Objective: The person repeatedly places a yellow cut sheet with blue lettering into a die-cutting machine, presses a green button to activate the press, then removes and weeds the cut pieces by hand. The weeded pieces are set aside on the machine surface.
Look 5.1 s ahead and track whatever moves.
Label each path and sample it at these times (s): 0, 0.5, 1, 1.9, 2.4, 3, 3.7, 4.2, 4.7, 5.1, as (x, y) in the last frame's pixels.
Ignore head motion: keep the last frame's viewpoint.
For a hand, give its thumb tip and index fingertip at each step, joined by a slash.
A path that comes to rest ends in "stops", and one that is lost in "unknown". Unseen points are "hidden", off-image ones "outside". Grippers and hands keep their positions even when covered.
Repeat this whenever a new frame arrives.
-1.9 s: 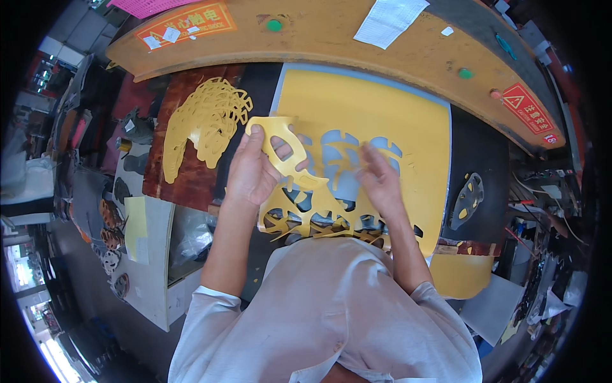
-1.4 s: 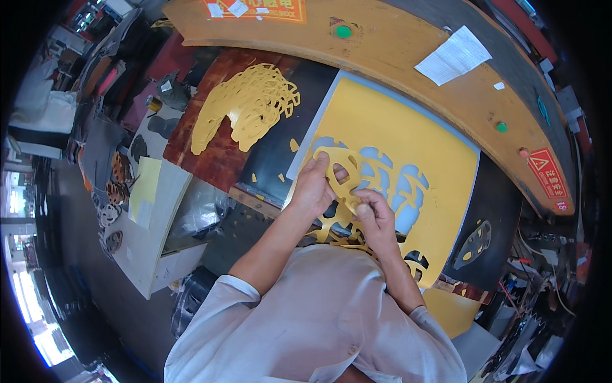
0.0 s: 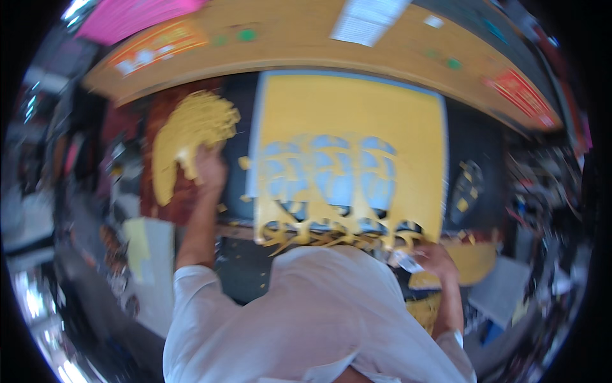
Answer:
dark metal cutting die: (466, 191) (466, 191) (466, 191) (472, 175) (474, 172) (429, 158) (443, 180) (433, 168) (432, 165) (435, 147)
sliding press table with black mat: (325, 163) (325, 163) (325, 163) (325, 163) (325, 163) (325, 163) (349, 156) (343, 168) (344, 168) (346, 161)
left hand: (216, 154)/(218, 142) (226, 108)/(218, 102) (220, 105)/(217, 109) (348, 179)/(353, 162) (388, 235)/(389, 233) (330, 205)/(332, 202) (335, 207)/(328, 209) (326, 208)/(327, 204) (301, 209)/(302, 203) (289, 207)/(288, 201)
right hand: (415, 257)/(411, 253) (407, 228)/(405, 229) (406, 216)/(404, 214) (452, 185)/(469, 184) (455, 181)/(471, 176) (421, 179)/(433, 167) (434, 198)/(447, 188) (420, 175)/(434, 170) (428, 187)/(438, 187) (409, 164)/(437, 147)

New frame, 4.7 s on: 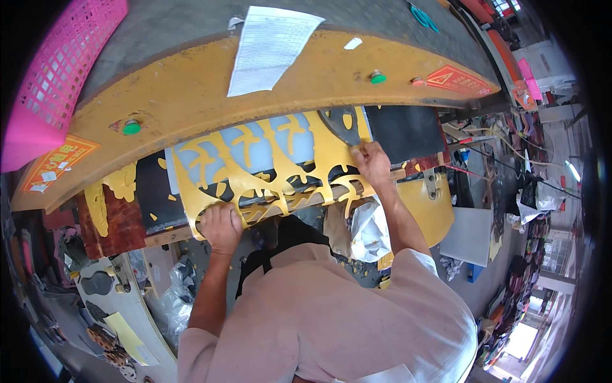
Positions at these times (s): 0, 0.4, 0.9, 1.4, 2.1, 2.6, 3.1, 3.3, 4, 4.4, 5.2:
large yellow sheet: (268, 153) (262, 140) (262, 149) (268, 147) (265, 140) (261, 115) (251, 121) (252, 118) (257, 115) (269, 114) (257, 107)
dark metal cutting die: (341, 123) (338, 105) (333, 94) (325, 84) stops
sliding press table with black mat: (268, 163) (267, 152) (264, 144) (264, 144) (264, 144) (267, 115) (261, 123) (264, 123) (266, 122) (280, 117) (271, 117)
left hand: (233, 211)/(231, 205) (220, 212)/(217, 206) (189, 205)/(183, 206) (175, 175)/(181, 189) (205, 201)/(201, 192) (210, 157)/(206, 160) (202, 127)/(199, 127) (202, 128)/(199, 127) (204, 118)/(200, 117) (195, 124)/(191, 121) (198, 136)/(195, 135)
right hand: (351, 151)/(362, 148) (325, 135)/(349, 111) (336, 153)/(355, 127) (371, 153)/(369, 156) (378, 144)/(376, 144) (367, 106)/(363, 104) (347, 82)/(360, 64) (353, 102)/(361, 88) (348, 79)/(367, 61) (342, 101)/(344, 97) (348, 110)/(349, 105)

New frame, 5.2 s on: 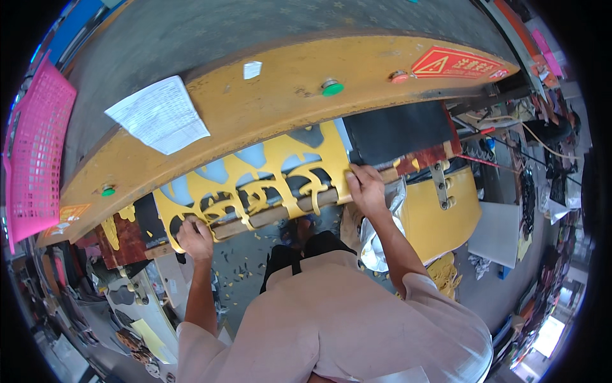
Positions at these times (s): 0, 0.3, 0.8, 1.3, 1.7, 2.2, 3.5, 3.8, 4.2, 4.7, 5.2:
yellow perforated cut piece: hidden hidden (323, 172) (329, 191) (329, 206) (331, 211) (338, 223) (335, 219) (337, 209) (335, 223) (337, 216)
large yellow sheet: (251, 172) (272, 212) stops
dark metal cutting die: (307, 135) (310, 149) (332, 165) (399, 189) (413, 187) stops
sliding press table with black mat: (268, 182) (269, 190) (283, 215) stops
left hand: (197, 220)/(195, 218) (230, 235)/(227, 230) (332, 240)/(329, 243) (302, 176)/(311, 179) (308, 187)/(314, 187) (281, 175)/(284, 168) (299, 173)/(297, 166) (295, 173)/(294, 167) (294, 175)/(296, 165) (294, 171)/(294, 164) (298, 170)/(299, 163)
right hand: (350, 173)/(352, 163) (320, 177)/(334, 148) (346, 190)/(344, 163) (401, 188)/(402, 169) (364, 195)/(371, 167) (303, 203)/(309, 177) (312, 191)/(314, 178) (317, 184)/(308, 177) (325, 182)/(326, 180) (312, 189)/(316, 175) (320, 175)/(323, 176)

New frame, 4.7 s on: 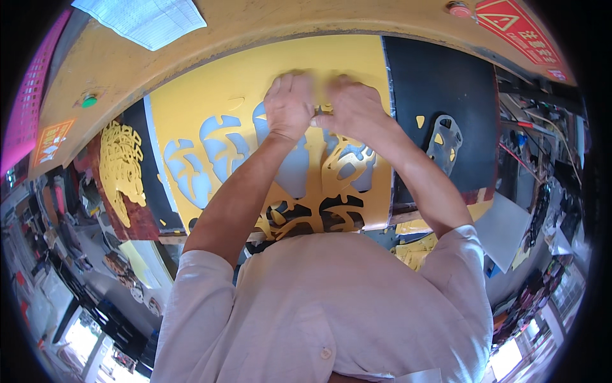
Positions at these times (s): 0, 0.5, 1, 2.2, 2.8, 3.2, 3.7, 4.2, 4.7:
yellow perforated cut piece: (346, 158) (350, 151) (361, 131) (348, 131) (346, 148) (332, 148) (325, 142) (331, 148) (333, 147)
left hand: (307, 88)/(309, 80) (313, 89)/(315, 80) (314, 91)/(316, 79) (330, 120)/(319, 121) (336, 154)/(340, 150) (338, 98)/(338, 109) (332, 103)/(330, 107) (333, 108)/(328, 110) (332, 108)/(330, 111)
right hand: (325, 112)/(333, 98) (338, 98)/(342, 101) (353, 94)/(359, 106) (382, 124)/(371, 116) (358, 169)/(366, 149) (319, 216)/(314, 203) (353, 122)/(358, 120) (361, 118)/(368, 117) (338, 103)/(347, 106)

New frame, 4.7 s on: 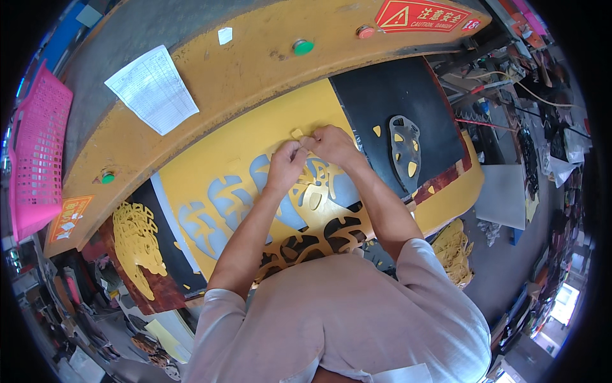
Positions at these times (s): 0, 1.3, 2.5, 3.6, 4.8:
yellow perforated cut piece: (317, 180) (312, 182) (310, 205) (195, 276) (142, 244)
left hand: (305, 149)/(305, 152) (322, 122)/(311, 120) (310, 203)/(309, 196) (159, 265)/(170, 257) (165, 242)/(159, 236)
right hand: (308, 143)/(316, 144) (307, 142)/(315, 146) (295, 169)/(297, 168) (200, 248)/(199, 248) (260, 258)/(259, 254)

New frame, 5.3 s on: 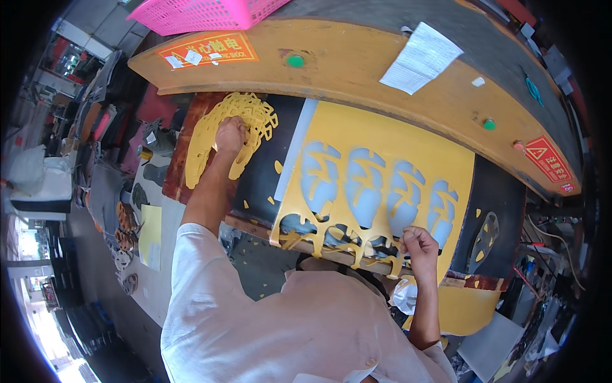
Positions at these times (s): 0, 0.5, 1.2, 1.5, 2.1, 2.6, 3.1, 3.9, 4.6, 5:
large yellow sheet: (381, 182) (381, 182) (381, 182) (381, 182) (381, 182) (381, 182) (379, 188) (379, 199) (400, 204) (403, 206)
dark metal cutting die: (483, 242) (483, 242) (483, 242) (483, 242) (483, 242) (483, 242) (483, 242) (483, 242) (490, 232) (501, 277)
left hand: (241, 126)/(242, 122) (246, 124)/(247, 116) (241, 122)/(249, 112) (244, 118)/(246, 112) (251, 122)/(253, 122) (264, 169)/(262, 169) (276, 220)/(273, 229) (380, 225)/(380, 213) (373, 246)/(374, 241) (391, 247)/(392, 242)
right hand: (406, 233)/(402, 231) (345, 215)/(344, 214) (348, 213)/(347, 212) (347, 216)/(346, 214) (344, 223)/(342, 221) (358, 238)/(358, 234) (438, 270)/(439, 267) (448, 273)/(451, 267) (476, 238)/(488, 231) (508, 288)/(508, 266)

